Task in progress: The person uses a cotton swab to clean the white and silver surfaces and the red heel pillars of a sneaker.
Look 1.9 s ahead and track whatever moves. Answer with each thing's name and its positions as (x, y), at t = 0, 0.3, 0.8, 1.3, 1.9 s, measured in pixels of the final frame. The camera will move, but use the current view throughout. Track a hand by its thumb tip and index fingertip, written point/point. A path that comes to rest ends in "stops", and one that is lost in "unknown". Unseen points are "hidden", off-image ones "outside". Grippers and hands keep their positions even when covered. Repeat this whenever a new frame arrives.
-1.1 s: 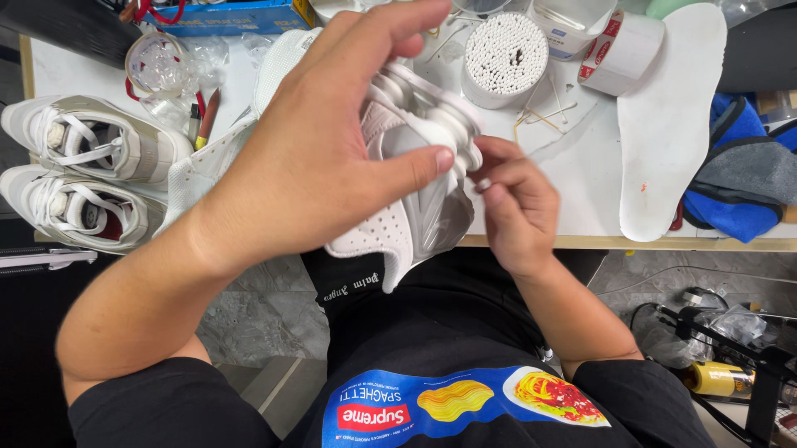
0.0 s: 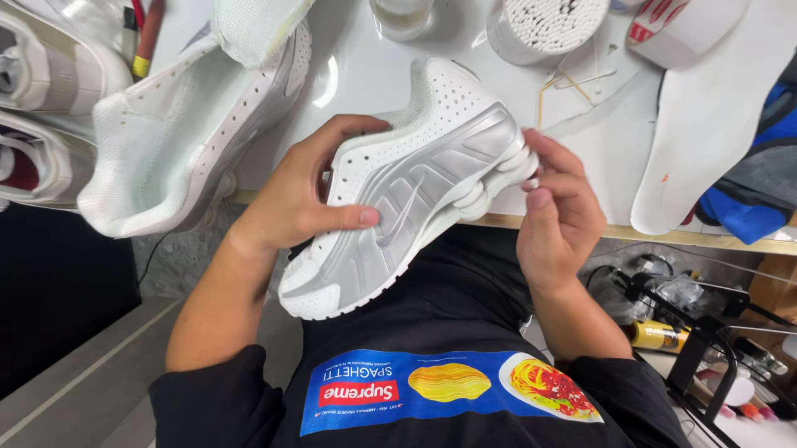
white and silver sneaker: (408, 193) (395, 179) (395, 175) (399, 169) (403, 166)
wooden cotton swab: (530, 185) (517, 180) (517, 179) (563, 151) (558, 139)
left hand: (377, 224)/(384, 132) (372, 196)/(380, 116) (374, 190)/(384, 111) (354, 152)/(388, 107) (361, 151)/(391, 107)
right hand: (537, 186)/(528, 187) (523, 185)/(518, 184) (522, 181)/(520, 181) (579, 145)/(559, 152) (584, 123)/(554, 126)

